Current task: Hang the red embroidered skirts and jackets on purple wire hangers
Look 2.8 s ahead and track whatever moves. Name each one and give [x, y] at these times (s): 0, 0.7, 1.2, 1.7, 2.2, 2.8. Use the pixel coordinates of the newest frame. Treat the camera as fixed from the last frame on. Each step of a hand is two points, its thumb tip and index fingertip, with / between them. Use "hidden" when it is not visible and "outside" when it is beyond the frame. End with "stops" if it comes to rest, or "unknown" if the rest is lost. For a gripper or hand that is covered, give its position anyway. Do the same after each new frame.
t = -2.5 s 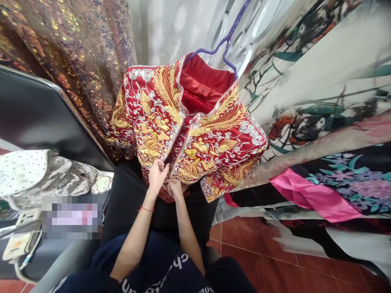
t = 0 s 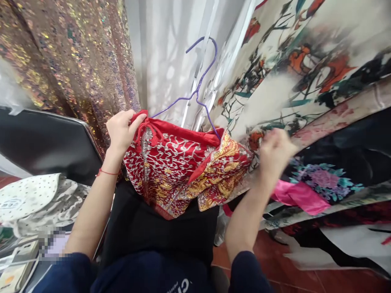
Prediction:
red and gold embroidered jacket: [220, 169] [214, 176] [210, 176] [217, 176] [248, 177] [205, 176]
red embroidered skirt: [168, 167] [170, 166] [167, 156] [170, 167] [181, 165] [165, 148]
left hand: [144, 114]/[132, 126] [147, 116]/[141, 122] [216, 135]/[213, 134] [209, 139]/[207, 134] [211, 135]/[216, 133] [181, 165]/[180, 157]
right hand: [279, 129]/[267, 140] [222, 139]/[223, 146] [218, 144]/[217, 149] [255, 146]/[247, 153] [243, 165]/[239, 161] [176, 161]/[177, 151]

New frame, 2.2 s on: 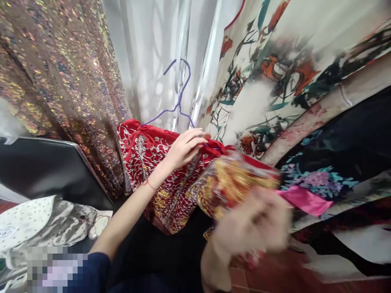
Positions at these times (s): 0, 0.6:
red and gold embroidered jacket: [233, 187] [198, 188]
red embroidered skirt: [171, 179] [154, 163]
left hand: [198, 146]/[203, 144] [174, 178]/[173, 170]
right hand: [226, 175]/[224, 171] [165, 176]/[166, 165]

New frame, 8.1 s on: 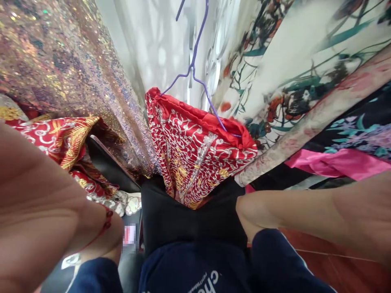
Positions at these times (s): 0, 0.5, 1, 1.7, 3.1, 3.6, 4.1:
red embroidered skirt: [192, 155] [190, 146] [192, 154] [201, 153] [205, 154] [206, 155] [198, 156]

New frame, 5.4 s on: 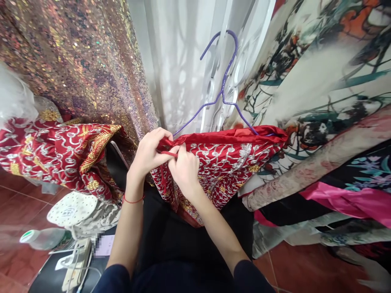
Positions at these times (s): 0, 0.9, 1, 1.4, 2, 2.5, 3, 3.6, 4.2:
red embroidered skirt: [211, 169] [213, 171] [214, 169] [212, 166] [210, 168] [208, 170] [202, 167] [205, 170] [203, 196]
left hand: [178, 147]/[172, 145] [175, 140]/[180, 137] [176, 139]/[179, 135] [182, 140]/[179, 144] [180, 135]/[168, 145] [176, 131]/[168, 138] [167, 132]/[156, 124] [144, 134]/[145, 136] [166, 177]/[168, 174]
right hand: [173, 152]/[175, 149] [172, 150]/[170, 159] [172, 151]/[170, 160] [172, 155]/[172, 164] [170, 154]/[167, 163] [168, 180]/[167, 187] [230, 152]/[233, 146] [265, 153]/[265, 150] [239, 195]/[238, 192]

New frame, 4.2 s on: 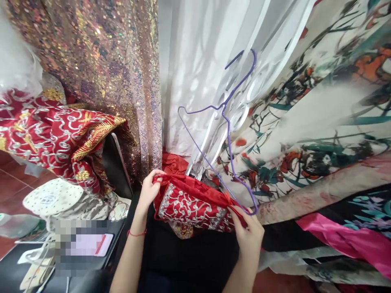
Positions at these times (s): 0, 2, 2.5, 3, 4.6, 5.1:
red embroidered skirt: [195, 205] [156, 156] [110, 91] [50, 160] [44, 154] [93, 172]
left hand: [160, 179]/[162, 176] [107, 78]/[101, 32] unknown

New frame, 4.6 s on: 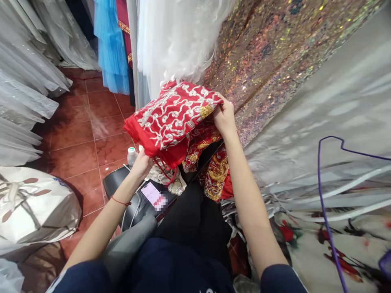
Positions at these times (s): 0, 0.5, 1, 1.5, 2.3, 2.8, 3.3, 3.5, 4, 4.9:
red embroidered skirt: [180, 122] [203, 152] [230, 187] [261, 227] [282, 221] [323, 258] [314, 252] [316, 253] [348, 262] [299, 233]
purple wire hanger: [354, 163] [354, 163] [354, 163] [354, 163] [354, 163] [354, 163] outside outside outside outside

